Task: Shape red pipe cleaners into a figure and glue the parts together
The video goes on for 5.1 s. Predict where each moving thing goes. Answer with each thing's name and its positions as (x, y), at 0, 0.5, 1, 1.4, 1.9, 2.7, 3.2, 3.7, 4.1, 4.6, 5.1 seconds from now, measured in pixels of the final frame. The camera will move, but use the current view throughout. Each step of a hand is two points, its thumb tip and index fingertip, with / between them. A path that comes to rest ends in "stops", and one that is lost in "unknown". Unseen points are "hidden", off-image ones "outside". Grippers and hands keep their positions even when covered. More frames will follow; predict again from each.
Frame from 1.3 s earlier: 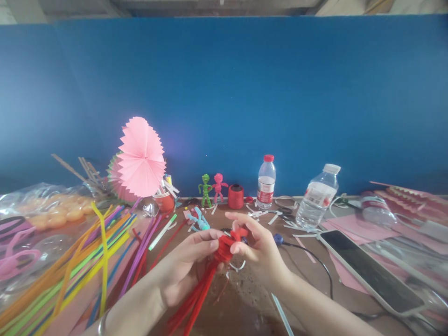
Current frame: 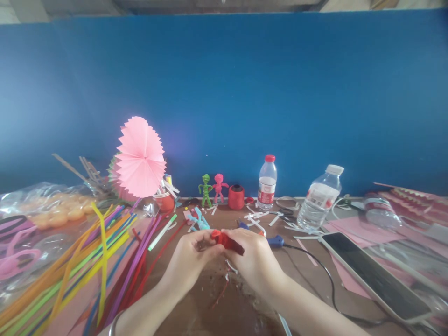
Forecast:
red pipe cleaner figure: (223, 240) (216, 242) (209, 241) (210, 251) (194, 279) (208, 282) (209, 286) (210, 286) stops
left hand: (224, 245)/(219, 249) (223, 252)/(217, 238) (220, 255)/(220, 245) (210, 261)/(215, 249) (193, 288)/(195, 271) (204, 288)/(204, 276) (207, 287)/(212, 270) (208, 291)/(212, 275) (209, 293)/(210, 273) (210, 288)/(214, 284) (208, 286)/(207, 288)
right hand: (226, 247)/(219, 240) (222, 252)/(215, 245) (227, 256)/(212, 236) (222, 267)/(215, 259) (201, 276)/(202, 309) (221, 294)/(224, 314) (223, 290)/(225, 312) (224, 292)/(226, 313) (224, 292)/(224, 311) (223, 288)/(225, 299) (225, 289)/(215, 280)

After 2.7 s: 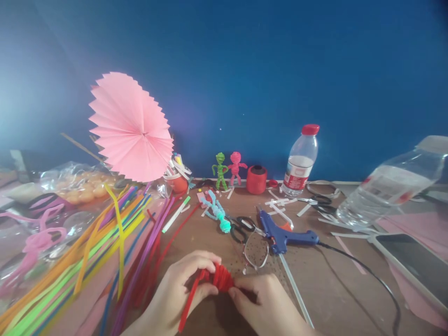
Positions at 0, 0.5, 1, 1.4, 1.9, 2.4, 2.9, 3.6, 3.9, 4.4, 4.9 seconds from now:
red pipe cleaner figure: (222, 278) (223, 287) (224, 287) (223, 287) (223, 288) (222, 291) (225, 305) (226, 294) (224, 298) (223, 300) (227, 300)
left hand: (218, 286)/(217, 275) (220, 294)/(227, 270) (221, 296)/(226, 275) (223, 296)/(225, 270) (224, 293)/(228, 284) (221, 291)/(220, 287) (221, 314)/(236, 291) (226, 296)/(225, 313) (227, 292)/(223, 318) (222, 287)/(219, 309) (220, 285)/(218, 328)
right hand: (236, 292)/(240, 314) (239, 293)/(242, 317) (241, 294)/(243, 318) (240, 294)/(240, 314) (240, 294)/(242, 303) (242, 295)/(230, 280) (235, 317)/outside (227, 308)/(234, 295) (225, 312)/(224, 275) (231, 319)/(219, 275) (227, 311)/(219, 288)

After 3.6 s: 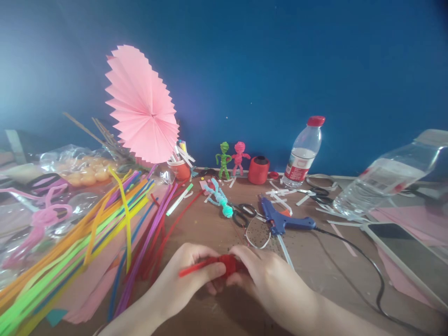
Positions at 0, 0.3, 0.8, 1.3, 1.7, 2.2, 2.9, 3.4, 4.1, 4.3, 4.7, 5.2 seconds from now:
red pipe cleaner figure: (228, 266) (227, 268) (226, 270) (229, 271) (231, 265) (230, 271) (232, 260) (229, 264) (238, 253) (241, 246) (240, 251) (235, 264)
left hand: (229, 266)/(227, 281) (231, 262)/(226, 284) (226, 258)/(222, 278) (224, 257)/(221, 293) (221, 254)/(224, 293) (222, 256)/(226, 256) (224, 264)/(230, 256) (229, 268)/(233, 260) (225, 258)/(233, 254) (225, 264)/(233, 258) (224, 279)/(235, 253) (218, 271)/(232, 261)
right hand: (229, 279)/(235, 268) (228, 281)/(226, 250) (232, 287)/(222, 250) (229, 280)/(222, 261) (228, 280)/(222, 251) (231, 284)/(226, 259) (240, 268)/(232, 258) (233, 275)/(226, 254) (237, 259)/(232, 248) (239, 251)/(235, 241) (238, 257)/(232, 252) (236, 273)/(230, 269)

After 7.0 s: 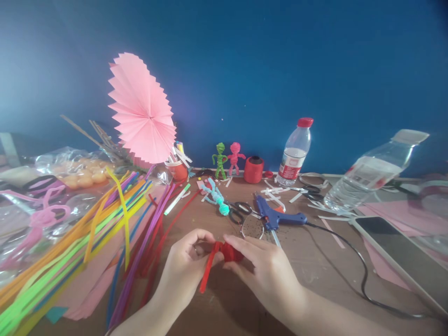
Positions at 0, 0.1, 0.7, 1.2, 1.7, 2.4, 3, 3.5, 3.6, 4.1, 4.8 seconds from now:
red pipe cleaner figure: (229, 252) (229, 252) (231, 256) (232, 258) (232, 257) (229, 256) (230, 253) (229, 256) (229, 258) (225, 252) (221, 272)
left hand: (225, 257)/(214, 247) (227, 259)/(214, 248) (221, 250)/(217, 250) (214, 253)/(221, 255) (221, 271)/(231, 251) (219, 260)/(225, 267) (221, 262)/(228, 249) (222, 259)/(226, 256) (222, 259)/(227, 257) (218, 252)/(220, 249) (215, 265)/(224, 265)
right hand: (229, 263)/(224, 241) (228, 264)/(225, 244) (228, 267)/(225, 268) (228, 266)/(227, 271) (227, 262)/(227, 272) (237, 261)/(231, 251) (235, 261)/(229, 251) (235, 264)/(236, 267) (235, 265)/(235, 268) (241, 250)/(224, 250) (223, 277)/(227, 257)

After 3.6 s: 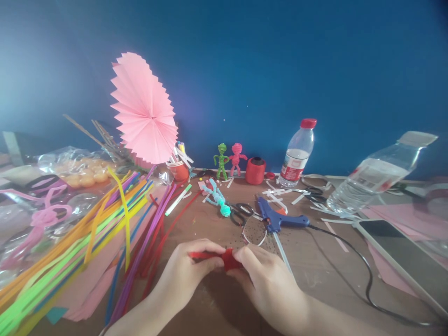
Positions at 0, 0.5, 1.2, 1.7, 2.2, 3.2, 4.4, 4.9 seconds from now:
red pipe cleaner figure: (230, 259) (226, 254) (222, 274) (222, 272) (222, 272) (230, 257) stops
left hand: (224, 261)/(228, 259) (220, 254)/(222, 250) (217, 267)/(226, 267) (216, 267)/(224, 266) (217, 271)/(217, 256) (224, 267)/(227, 251) (214, 273)/(237, 257) (219, 276)/(244, 266)
right hand: (236, 267)/(237, 271) (243, 252)/(225, 252) (224, 279)/(228, 259) (222, 278)/(225, 256) (223, 275)/(219, 271) (231, 265)/(230, 252) (242, 260)/(240, 249) (238, 254)/(238, 255)

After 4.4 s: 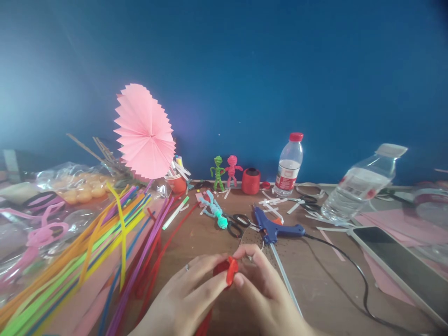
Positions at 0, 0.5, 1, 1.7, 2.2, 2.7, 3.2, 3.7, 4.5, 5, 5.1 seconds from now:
red pipe cleaner figure: (225, 273) (226, 273) (227, 275) (226, 297) (226, 319) (226, 304) (226, 305) (226, 295) (225, 269) stops
left hand: (211, 289)/(234, 272) (216, 292)/(240, 280) (218, 294)/(240, 280) (224, 304)/(227, 292) outside/(223, 311) (220, 312)/(223, 294) (219, 314)/(224, 297) (221, 300)/(221, 286) (217, 265)/(222, 260) (223, 274)/(223, 262) (223, 275)/(221, 258)
right hand: (237, 274)/(236, 263) (234, 269)/(234, 269) (234, 269)/(234, 279) (244, 269)/(236, 261) (238, 327)/(223, 292) (242, 280)/(232, 277) (246, 278)/(237, 280) (239, 281)/(233, 276) (232, 267)/(228, 256) (232, 268)/(228, 261) (233, 270)/(228, 263)

